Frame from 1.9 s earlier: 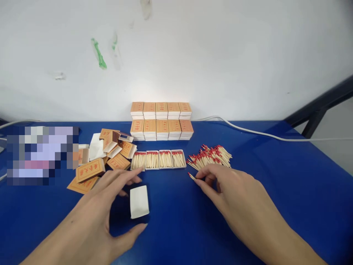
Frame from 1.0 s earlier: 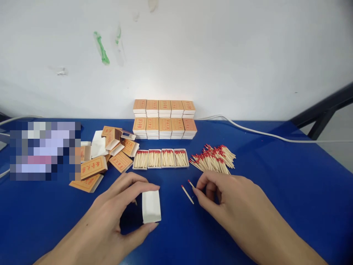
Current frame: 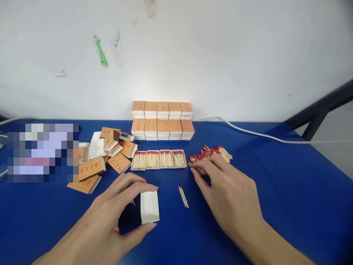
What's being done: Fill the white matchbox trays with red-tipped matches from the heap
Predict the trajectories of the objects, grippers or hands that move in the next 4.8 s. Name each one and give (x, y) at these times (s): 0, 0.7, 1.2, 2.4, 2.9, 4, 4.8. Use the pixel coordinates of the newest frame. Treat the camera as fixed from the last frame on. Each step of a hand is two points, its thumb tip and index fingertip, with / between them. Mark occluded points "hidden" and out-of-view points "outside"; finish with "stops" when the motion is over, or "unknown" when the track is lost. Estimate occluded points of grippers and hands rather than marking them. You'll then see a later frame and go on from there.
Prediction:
heap of red-tipped matches: (212, 155) (212, 155) (212, 155) (207, 162) (208, 175) hidden hidden
red-tipped match: (192, 166) (190, 193) stops
right hand: (200, 165)/(197, 170) (198, 182)/(200, 193) (193, 160)/(211, 137) (198, 170)/(195, 150) (196, 177)/(196, 153) (185, 163)/(181, 167) (185, 163)/(181, 162)

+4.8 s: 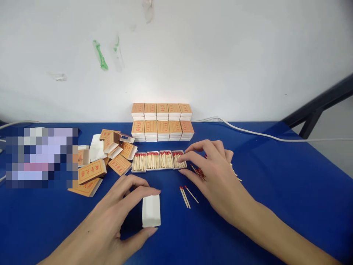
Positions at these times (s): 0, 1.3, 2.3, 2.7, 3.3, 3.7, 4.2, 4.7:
empty white matchbox tray: (151, 211) (153, 208) (154, 211) (156, 212) (157, 213) (159, 215) (157, 215) (157, 213)
red-tipped match: hidden (198, 195) (198, 195) (176, 204) (178, 197) (180, 197) (185, 214) (185, 214)
left hand: (148, 218)/(160, 192) (151, 214)/(159, 190) (150, 217)/(166, 205) (150, 218)/(176, 201) (152, 218)/(172, 196) (156, 216)/(177, 191) (155, 219)/(182, 194) (145, 217)/(190, 211)
right hand: (186, 164)/(182, 163) (189, 170)/(192, 177) (194, 188)/(201, 199) (190, 185)/(197, 201) (194, 185)/(197, 198) (190, 190)/(196, 204) (200, 170)/(198, 175) (187, 186)/(195, 196)

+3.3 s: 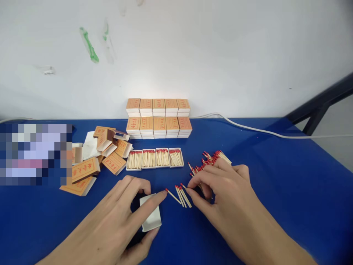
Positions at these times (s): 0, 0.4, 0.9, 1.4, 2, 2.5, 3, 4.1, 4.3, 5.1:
empty white matchbox tray: (151, 213) (153, 215) (150, 215) (151, 213) (147, 206) (149, 210) (148, 211) (148, 214) stops
red-tipped match: (174, 197) (175, 196) (180, 214) (180, 214) (179, 202) stops
red-tipped match: hidden hidden hidden hidden hidden hidden hidden (196, 182) (198, 182) (190, 188)
left hand: (146, 218)/(167, 195) (150, 216)/(172, 190) (149, 219)/(177, 193) (139, 217)/(185, 211) (142, 214)/(179, 195) (152, 214)/(167, 183) (152, 215)/(166, 184) (153, 214)/(168, 184) (154, 218)/(165, 181) (148, 217)/(175, 204)
right hand: (190, 184)/(193, 197) (186, 188)/(192, 203) (197, 169)/(194, 173) (183, 185)/(191, 195) (198, 167)/(196, 173) (209, 180)/(211, 189) (212, 182)/(217, 198) (212, 189)/(212, 199) (211, 185)/(215, 198) (199, 192)/(201, 203)

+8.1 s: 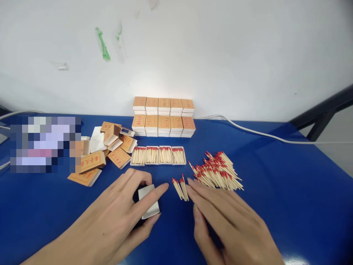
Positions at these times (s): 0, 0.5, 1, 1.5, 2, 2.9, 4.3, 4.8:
left hand: (149, 205)/(169, 188) (149, 204)/(176, 184) (149, 204)/(176, 185) (149, 203)/(175, 184) (151, 205)/(169, 183) stops
right hand: (199, 207)/(186, 191) (196, 198)/(184, 188) (196, 198)/(182, 188) (201, 189)/(193, 183) (212, 182)/(210, 195) (194, 188)/(195, 198) (195, 179)/(194, 187) (200, 179)/(195, 190)

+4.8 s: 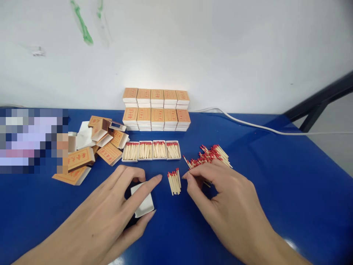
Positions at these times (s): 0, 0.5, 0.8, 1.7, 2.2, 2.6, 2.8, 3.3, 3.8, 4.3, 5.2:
red-tipped match: hidden hidden hidden (187, 163) (186, 161) (180, 170) (179, 170) (181, 174) (186, 179) (183, 180) (180, 181)
right hand: (195, 173)/(190, 185) (191, 175)/(179, 167) (192, 176)/(178, 167) (192, 177)/(179, 175) (195, 170)/(185, 162) (192, 170)/(183, 167) (191, 170)/(181, 168) (195, 179)/(180, 171) (196, 180)/(182, 182) (191, 177)/(180, 179) (195, 180)/(188, 177)

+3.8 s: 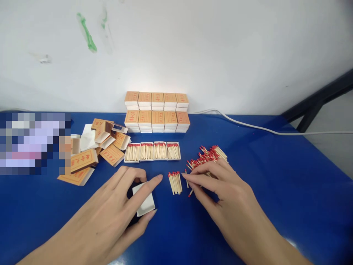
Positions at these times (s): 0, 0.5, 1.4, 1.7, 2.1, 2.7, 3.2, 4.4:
red-tipped match: (192, 192) (192, 192) (192, 192) (190, 194) (190, 177) (182, 180) (183, 180) hidden
left hand: (147, 206)/(164, 180) (149, 205)/(164, 180) (147, 207)/(163, 180) (147, 205)/(163, 177) (147, 207)/(163, 177) (146, 206)/(163, 176) (147, 206)/(163, 173) (150, 206)/(162, 173)
right hand: (196, 180)/(182, 182) (192, 177)/(180, 179) (195, 180)/(188, 177) (193, 190)/(194, 197) (193, 174)/(195, 182) (190, 174)/(182, 170) (196, 167)/(190, 165) (187, 167)/(191, 181)

